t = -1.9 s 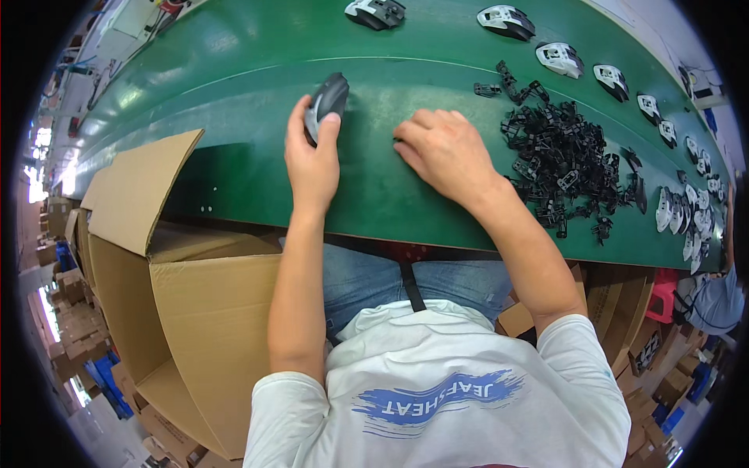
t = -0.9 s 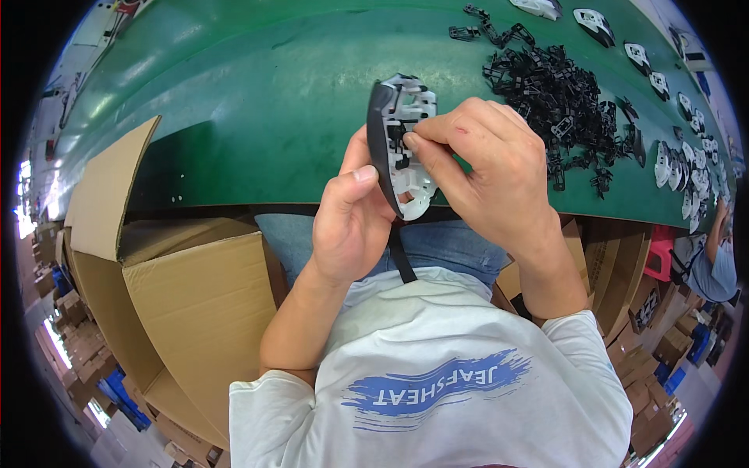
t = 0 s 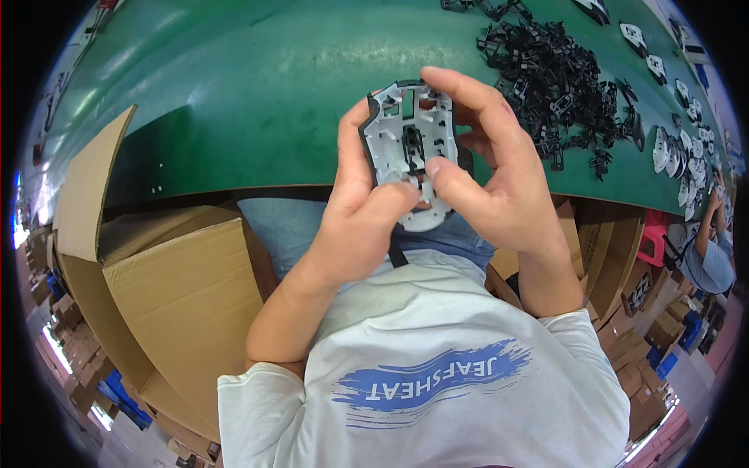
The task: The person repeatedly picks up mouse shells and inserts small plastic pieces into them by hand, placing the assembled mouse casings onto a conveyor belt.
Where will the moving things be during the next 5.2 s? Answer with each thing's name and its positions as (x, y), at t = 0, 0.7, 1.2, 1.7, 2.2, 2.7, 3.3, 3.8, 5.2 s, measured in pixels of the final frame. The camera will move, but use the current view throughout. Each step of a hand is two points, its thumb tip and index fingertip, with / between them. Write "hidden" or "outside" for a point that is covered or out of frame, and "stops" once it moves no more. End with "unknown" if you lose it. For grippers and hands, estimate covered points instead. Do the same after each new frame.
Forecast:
black and white mouse shell: (411, 152) (400, 153) (267, 289) hidden hidden hidden hidden hidden hidden
black and white mouse shell: outside outside outside outside outside outside outside (386, 98) (448, 145)
small black plastic clip: (413, 150) (397, 151) (278, 282) hidden hidden hidden hidden hidden hidden
small black plastic clip: hidden hidden hidden hidden hidden hidden (481, 78) (407, 106) (440, 141)
left hand: (407, 185)/(401, 101) (388, 179)/(367, 103) (261, 332)/(236, 241) (150, 331)/(151, 317) (97, 59)/(103, 28) outside outside (312, 110)/(383, 79) (364, 133)/(434, 119)
right hand: (438, 160)/(435, 75) (418, 169)/(412, 87) (395, 249)/(357, 153) (498, 99)/(497, 84) (512, 99)/(514, 89) (526, 120)/(532, 113) (486, 86)/(488, 79) (436, 111)/(440, 86) (471, 146)/(489, 102)

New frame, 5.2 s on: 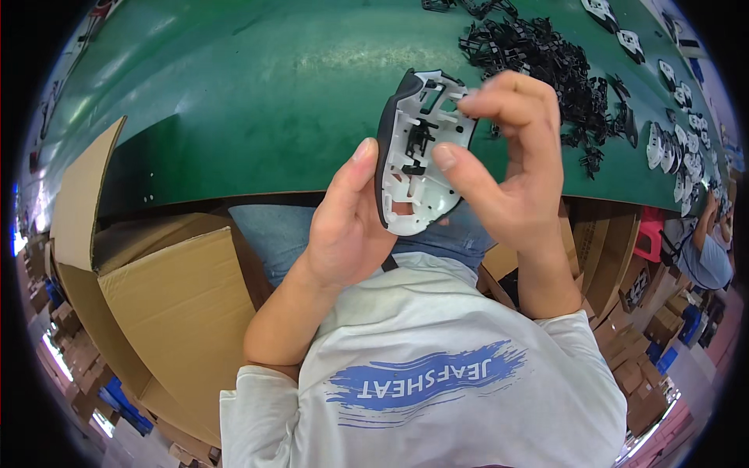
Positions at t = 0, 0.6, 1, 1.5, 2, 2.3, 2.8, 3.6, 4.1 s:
black and white mouse shell: (424, 150) (393, 150) (402, 147) (380, 156) (107, 383) hidden hidden hidden hidden
small black plastic clip: (418, 145) (395, 147) (396, 147) (379, 153) hidden hidden hidden hidden hidden
small black plastic clip: hidden hidden hidden hidden (498, 114) (481, 116) (453, 120) (455, 113) (456, 106)
small black plastic clip: outside outside outside outside outside outside outside outside (413, 35)
left hand: (341, 141)/(411, 123) (382, 176)/(371, 119) (380, 163)/(372, 113) (363, 179)/(351, 129) (102, 383)/(95, 360) (147, 344)/(151, 335) unknown
right hand: (448, 149)/(465, 104) (414, 176)/(414, 113) (404, 167)/(451, 99) (394, 177)/(401, 95) (501, 135)/(490, 113) (477, 133)/(470, 121) (466, 127)/(463, 118) (470, 121)/(469, 110) (466, 116)/(468, 106)

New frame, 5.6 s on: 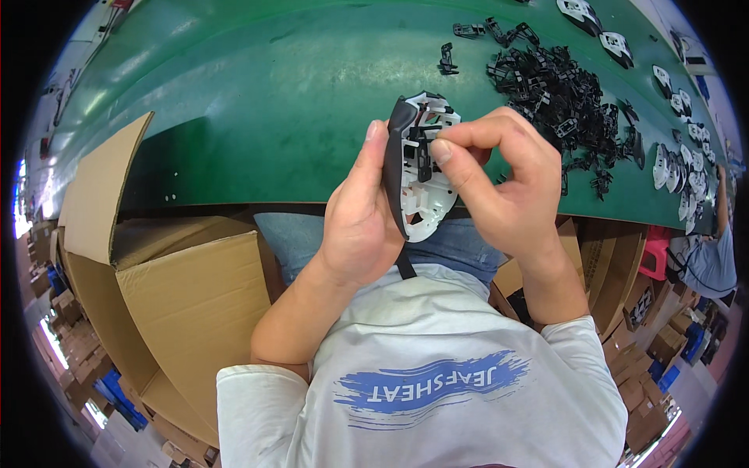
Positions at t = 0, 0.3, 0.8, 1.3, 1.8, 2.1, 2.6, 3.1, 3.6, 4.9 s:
black and white mouse shell: (419, 166) (422, 167) (432, 169) (430, 181) (434, 199) (436, 199) (432, 179) (425, 185) (431, 185) hidden
small black plastic clip: (423, 156) (428, 156) (438, 162) (431, 177) (430, 194) (431, 196) (430, 180) (422, 184) (427, 187) hidden
left hand: (354, 130)/(427, 104) (367, 132)/(435, 114) (379, 135)/(438, 115) (383, 142)/(444, 131) (387, 146)/(449, 146) (380, 152)/(445, 146) (415, 203)/(417, 153) (402, 206)/(407, 158) (409, 208)/(412, 158) (91, 307)/(91, 301)
right hand: (438, 152)/(447, 146) (443, 151)/(451, 147) (450, 161)/(461, 162) (454, 178)/(460, 168) (450, 184)/(457, 135) (447, 186)/(459, 133) (442, 206)/(454, 129) (429, 199)/(440, 138) (444, 205)/(448, 132) (503, 169)/(496, 153)

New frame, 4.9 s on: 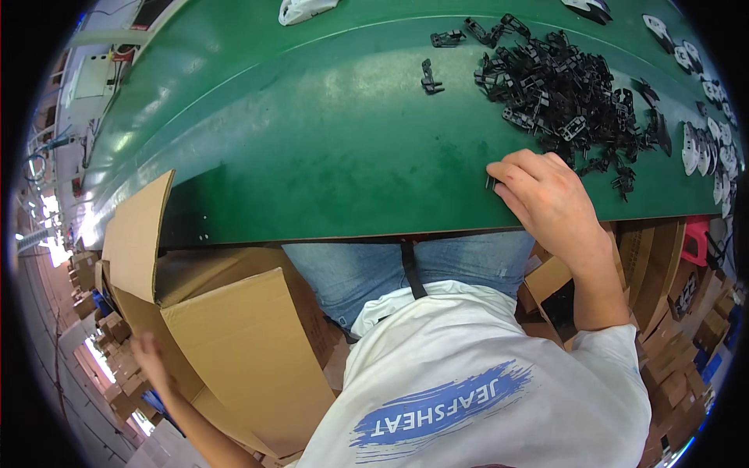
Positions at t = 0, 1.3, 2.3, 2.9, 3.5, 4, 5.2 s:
black and white mouse shell: hidden outside (368, 183) (402, 196) (415, 213) stops
small black plastic clip: (491, 181) (470, 160) (371, 183) (402, 196) (411, 207) (408, 211) (409, 214)
left hand: (140, 330)/(139, 324) (321, 21)/outside (295, 165)/(373, 127) (335, 170)/(413, 142) (365, 184)/(427, 164) (348, 187)/(418, 161) (402, 236)/(386, 181)
right hand: (508, 185)/(497, 171) (484, 170)/(488, 161) (390, 175)/(392, 172) (414, 190)/(418, 189) (437, 206)/(442, 209) (440, 218)/(443, 195) (428, 227)/(413, 159)

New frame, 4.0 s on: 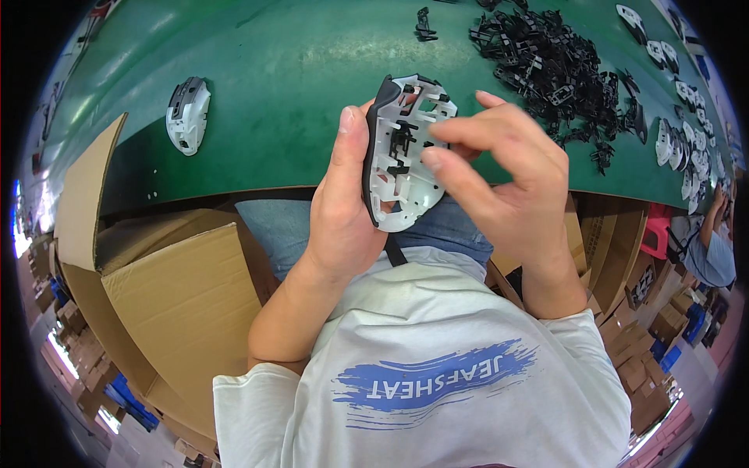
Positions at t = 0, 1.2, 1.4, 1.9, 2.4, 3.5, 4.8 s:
black and white mouse shell: (405, 152) (402, 156) (394, 157) (117, 367) hidden hidden hidden
black and white mouse shell: hidden hidden hidden hidden hidden outside (338, 80)
small black plastic clip: (425, 25) (425, 25) (425, 25) (425, 25) (425, 25) (425, 25) (367, 82)
small black plastic clip: hidden hidden hidden (515, 122) (503, 100) (515, 97) hidden
left hand: (334, 113)/(414, 94) (385, 181)/(372, 116) (379, 182)/(360, 117) (105, 373)/(97, 330) (146, 329)/(150, 318) outside (284, 60)/(346, 45)
right hand: (435, 156)/(444, 128) (415, 171)/(413, 88) (410, 176)/(409, 91) (516, 136)/(529, 128) (516, 115)/(513, 105) (538, 107)/(533, 96) (401, 89)/(395, 74)

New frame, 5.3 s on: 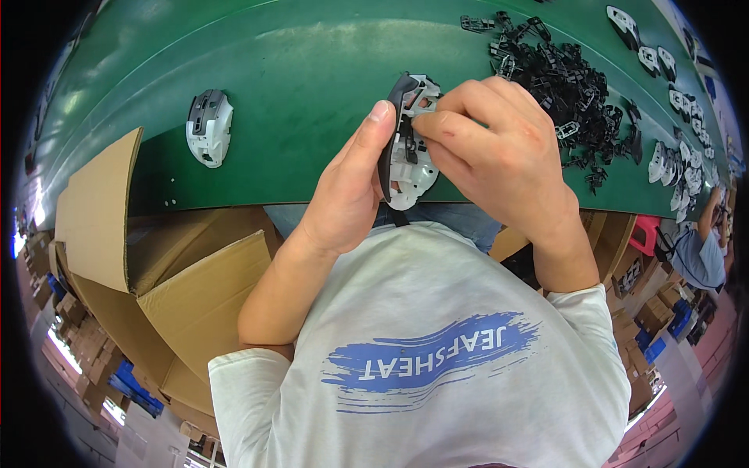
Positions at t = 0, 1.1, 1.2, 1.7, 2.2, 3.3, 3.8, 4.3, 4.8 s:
black and white mouse shell: (408, 140) (415, 144) (422, 150) (429, 169) (423, 172) (429, 164) (426, 162) (138, 300) hidden
small black plastic clip: (408, 138) (431, 147) (435, 148) (430, 167) (421, 171) (429, 167) (421, 169) hidden hidden
left hand: (377, 105)/(427, 110) (356, 117)/(419, 92) (362, 122)/(427, 97) (385, 133)/(434, 120) (373, 136)/(433, 129) (411, 183)/(415, 141) (404, 176)/(407, 139) (150, 318)/(129, 282) (154, 323)/(151, 313)
right hand: (443, 137)/(440, 138) (441, 134)/(453, 129) (440, 140)/(454, 136) (444, 164)/(450, 161) (442, 176)/(445, 175) (436, 187)/(452, 112) (431, 177)/(454, 109) (471, 179)/(474, 150) (486, 144)/(489, 133)

